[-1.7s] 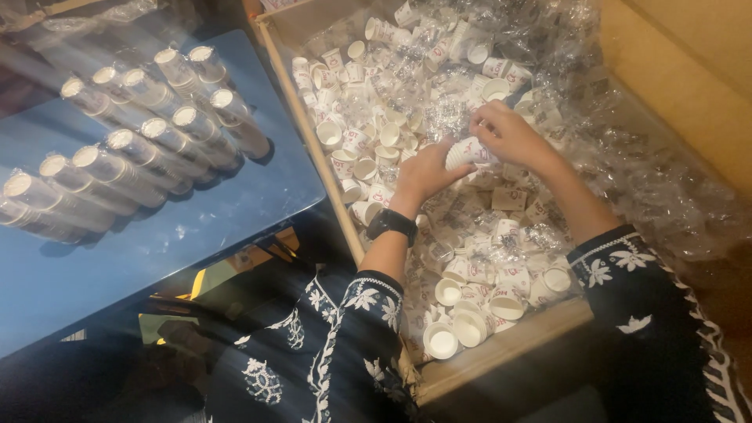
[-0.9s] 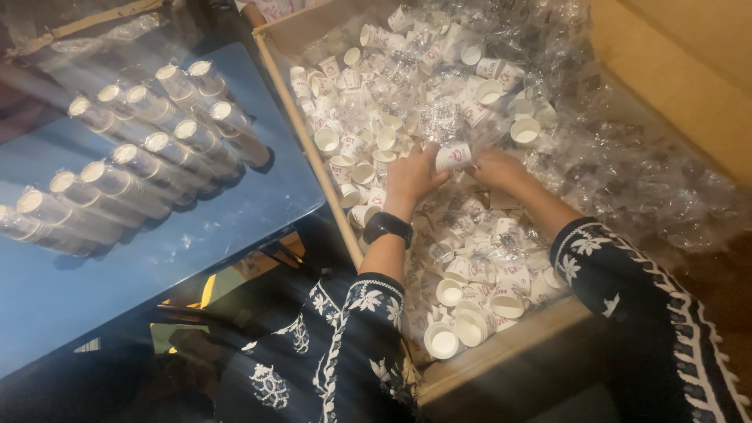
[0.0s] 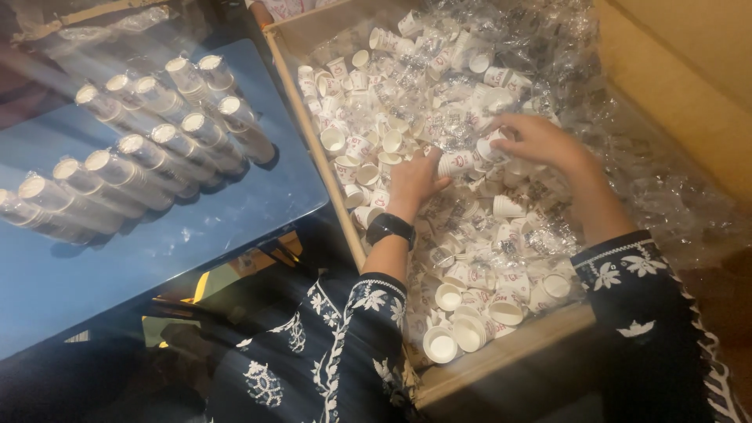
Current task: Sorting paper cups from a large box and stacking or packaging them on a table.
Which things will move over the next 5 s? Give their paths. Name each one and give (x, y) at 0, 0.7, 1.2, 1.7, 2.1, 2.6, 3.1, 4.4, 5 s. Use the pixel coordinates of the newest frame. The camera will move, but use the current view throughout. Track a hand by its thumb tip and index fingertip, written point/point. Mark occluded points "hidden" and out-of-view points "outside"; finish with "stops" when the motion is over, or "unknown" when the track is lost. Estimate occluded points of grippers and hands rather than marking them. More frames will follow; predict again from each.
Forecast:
stack of nested white paper cups: (454, 163) (460, 163) (451, 151) (441, 143) (451, 154) (453, 149) (451, 147) (446, 140) (449, 140)
white paper cup with red print: (491, 146) (481, 158) hidden hidden hidden hidden hidden hidden hidden
left hand: (449, 180)/(437, 154) (456, 179)/(445, 150) (461, 165)/(442, 138) (445, 160)/(423, 137) (452, 171)/(433, 151) (450, 170)/(433, 148) (448, 168)/(431, 143) (442, 161)/(423, 135) (448, 160)/(427, 134)
right hand: (492, 146)/(490, 128) (483, 146)/(481, 137) (464, 144)/(457, 130) (483, 202)/(482, 185) (477, 169)/(476, 131) (485, 134)/(477, 120) (508, 167)/(510, 165) (470, 136)/(468, 153) (483, 212)/(476, 191)

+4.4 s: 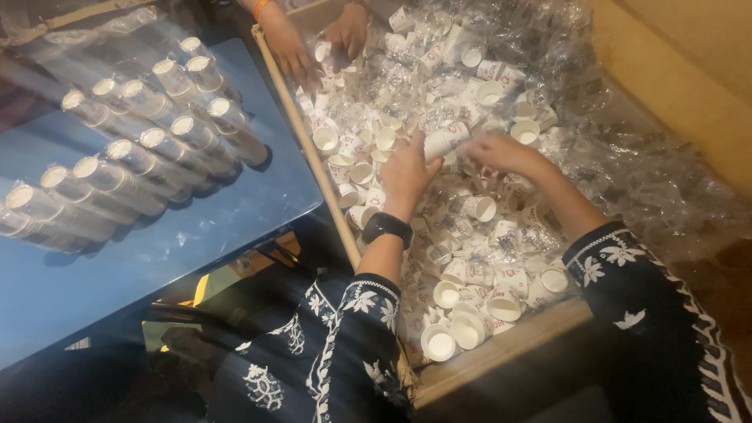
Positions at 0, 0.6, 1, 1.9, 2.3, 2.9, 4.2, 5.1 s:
stack of nested white paper cups: (444, 140) (447, 140) (449, 142) (459, 150) (464, 157) (452, 141) (458, 143) (452, 134)
white paper cup with red print: hidden hidden hidden (504, 151) (484, 150) hidden hidden hidden
left hand: (441, 161)/(421, 136) (447, 161)/(425, 134) (446, 163)/(428, 139) (455, 171)/(438, 146) (466, 176)/(453, 140) (456, 157)/(436, 128) (459, 159)/(441, 131) (457, 151)/(433, 125)
right hand: (468, 135)/(468, 152) (484, 212)/(476, 191) (481, 215)/(471, 190) (497, 178)/(481, 123) (473, 140)/(479, 106) (486, 153)/(487, 166) (500, 130)/(497, 119) (497, 149)/(493, 153)

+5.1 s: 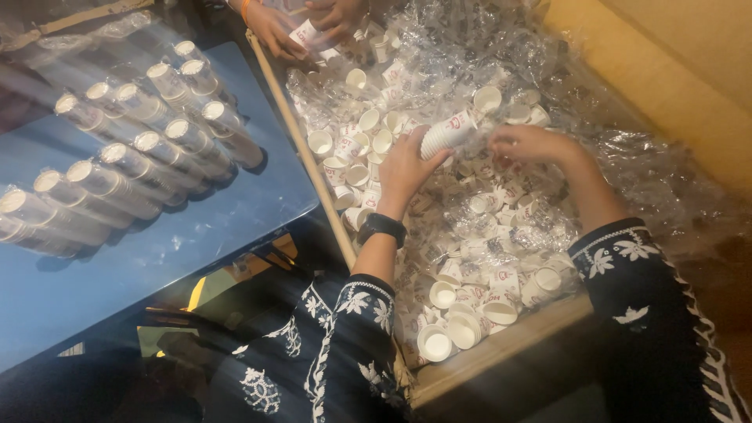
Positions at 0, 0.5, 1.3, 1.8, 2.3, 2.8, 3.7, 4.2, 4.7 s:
stack of nested white paper cups: (447, 134) (450, 139) (447, 146) (456, 138) (435, 117) (437, 116) (458, 134) (457, 129) (451, 121)
white paper cup with red print: hidden hidden (498, 124) (481, 119) hidden hidden hidden hidden hidden
white paper cup with red print: hidden hidden hidden hidden hidden (485, 173) (490, 100) hidden hidden
left hand: (451, 151)/(427, 125) (452, 157)/(432, 131) (450, 162)/(427, 137) (443, 168)/(434, 136) (451, 153)/(434, 136) (452, 151)/(436, 134) (446, 172)/(436, 149) (429, 154)/(424, 128) (433, 153)/(421, 125)
right hand: (491, 149)/(487, 153) (490, 211)/(481, 198) (498, 119)/(496, 117) (484, 120)/(482, 102) (486, 202)/(463, 191) (482, 183)/(482, 168) (484, 107)/(481, 79) (498, 110)/(481, 115) (500, 155)/(484, 152)

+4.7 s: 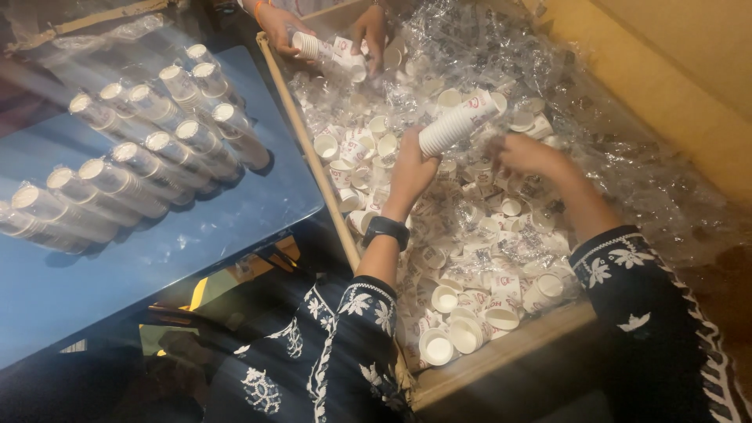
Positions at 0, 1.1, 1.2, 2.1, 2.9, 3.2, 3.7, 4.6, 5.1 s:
stack of nested white paper cups: (455, 125) (457, 128) (458, 128) (468, 143) (469, 152) (465, 152) (455, 150) (454, 145) (455, 144)
white paper cup with red print: hidden hidden (519, 114) (497, 120) hidden hidden hidden hidden hidden
left hand: (436, 156)/(425, 128) (436, 158)/(422, 129) (437, 160)/(424, 131) (464, 174)/(445, 147) (460, 185)/(442, 149) (461, 184)/(442, 149) (461, 168)/(433, 150) (462, 162)/(432, 147) (460, 161)/(430, 148)
right hand: (503, 159)/(487, 156) (503, 134)/(495, 138) (524, 111)/(514, 112) (477, 123)/(482, 115) (470, 138)/(473, 132) (464, 147)/(465, 131) (456, 149)/(457, 114) (501, 205)/(486, 195) (507, 203)/(494, 194)

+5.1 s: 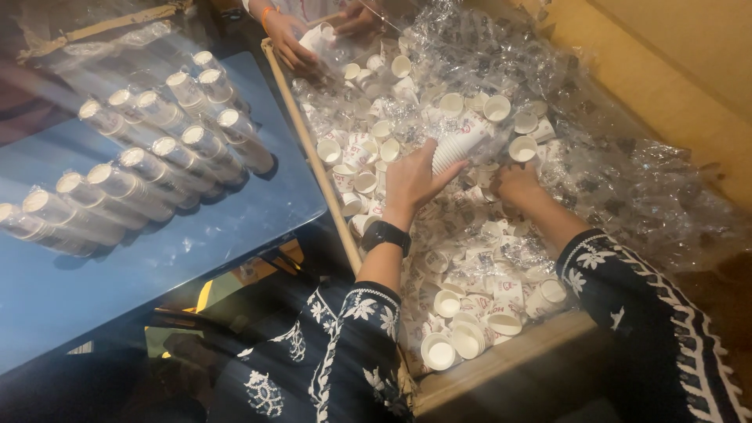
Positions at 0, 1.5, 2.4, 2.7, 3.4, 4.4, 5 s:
stack of nested white paper cups: (459, 145) (463, 147) (459, 139) (465, 138) (236, 194) (240, 195) (212, 221)
clear plastic sleeve: hidden hidden hidden hidden (451, 169) (440, 199) (365, 229)
left hand: (465, 162)/(435, 149) (467, 162)/(438, 147) (431, 135)/(440, 155) (481, 164)/(465, 149) (272, 196)/(238, 188) (271, 217)/(226, 205) (316, 256)/(339, 257)
right hand: (511, 204)/(499, 195) (498, 167)/(491, 147) (480, 157)/(475, 101) (492, 153)/(490, 92) (485, 177)/(464, 166) (449, 217)/(448, 213) (343, 241)/(333, 229)

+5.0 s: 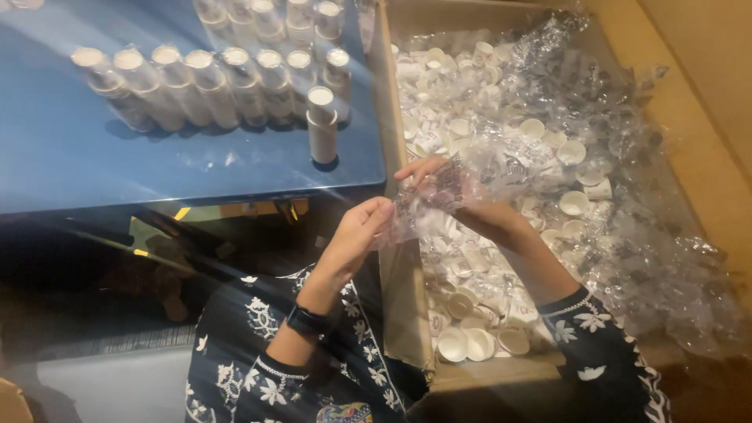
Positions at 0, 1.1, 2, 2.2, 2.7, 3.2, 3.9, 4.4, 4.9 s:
stack of nested white paper cups: (322, 127) (347, 122) (311, 245) (322, 213) (312, 253) (283, 183) (346, 141) (339, 146) (336, 147)
clear plastic sleeve: (441, 197) (348, 128) (310, 239) (320, 213) (309, 243) (276, 179) (337, 144) (331, 149) (331, 150)
left hand: (379, 203)/(396, 214) (331, 132)/(325, 138) (272, 191)/(279, 199) (302, 200)/(295, 198) (324, 216)/(276, 167) (269, 163)/(256, 140) (341, 161)/(340, 136) (329, 158)/(322, 127) (329, 169)/(327, 151)
right hand: (431, 197)/(419, 183) (361, 136)/(363, 150) (317, 190)/(313, 199) (329, 186)/(322, 178) (319, 203)/(307, 187) (299, 205)/(298, 187) (337, 161)/(342, 136) (335, 178)/(332, 148) (331, 179)/(331, 154)

